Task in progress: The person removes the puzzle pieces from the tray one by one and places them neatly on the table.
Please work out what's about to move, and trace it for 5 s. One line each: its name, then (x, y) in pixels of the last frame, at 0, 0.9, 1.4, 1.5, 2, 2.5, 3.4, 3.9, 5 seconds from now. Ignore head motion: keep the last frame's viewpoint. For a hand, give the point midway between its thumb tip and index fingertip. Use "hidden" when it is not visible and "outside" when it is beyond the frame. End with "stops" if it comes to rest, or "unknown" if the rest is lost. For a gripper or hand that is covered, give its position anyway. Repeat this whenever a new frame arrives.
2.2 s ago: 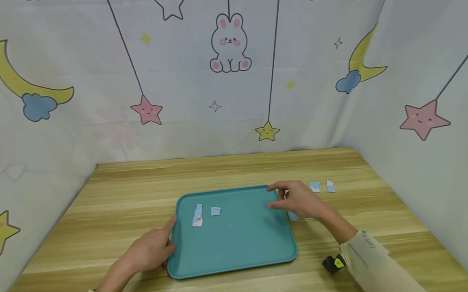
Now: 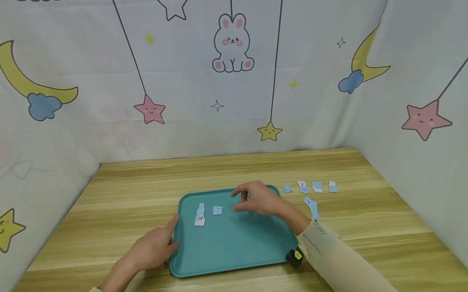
small square light blue puzzle piece: (218, 210) (218, 210) (218, 211) (218, 211) (218, 211) (220, 210) (241, 206) (254, 202) (283, 198)
right hand: (228, 203) (217, 207) (216, 210) (216, 209) (216, 209) (220, 208) (240, 205) (253, 201) (281, 198)

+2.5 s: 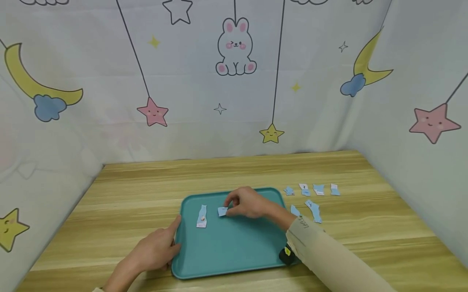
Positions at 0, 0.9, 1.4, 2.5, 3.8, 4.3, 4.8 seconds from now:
small square light blue puzzle piece: (222, 212) (243, 208) (256, 204) (286, 200) (325, 201) (328, 209) (328, 211)
right hand: (222, 210) (242, 207) (255, 203) (283, 200) (323, 201) (326, 208) (324, 205)

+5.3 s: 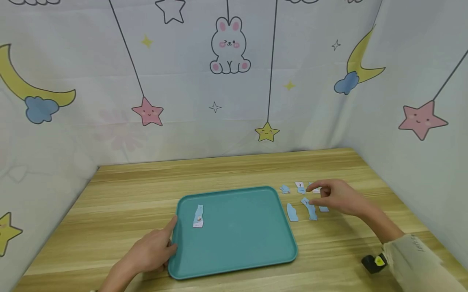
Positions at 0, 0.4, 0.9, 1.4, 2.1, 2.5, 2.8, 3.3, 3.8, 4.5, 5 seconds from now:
long blue and white puzzle piece: (198, 217) (198, 217) (198, 217) (198, 217) (198, 217) (198, 217) (198, 217) (198, 217) (197, 217) (205, 212) (218, 208)
right hand: (303, 197) (285, 195) (261, 195) (237, 198) (215, 207) (205, 210) (200, 214) (198, 215) (197, 215) (203, 210) (215, 205)

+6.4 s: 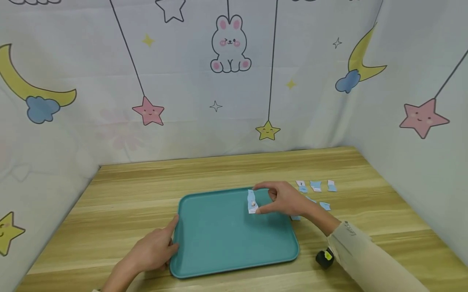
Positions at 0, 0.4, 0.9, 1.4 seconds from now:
long blue and white puzzle piece: (252, 202) (268, 202) (299, 200) hidden
right hand: (249, 199) (266, 200) (297, 198) unknown

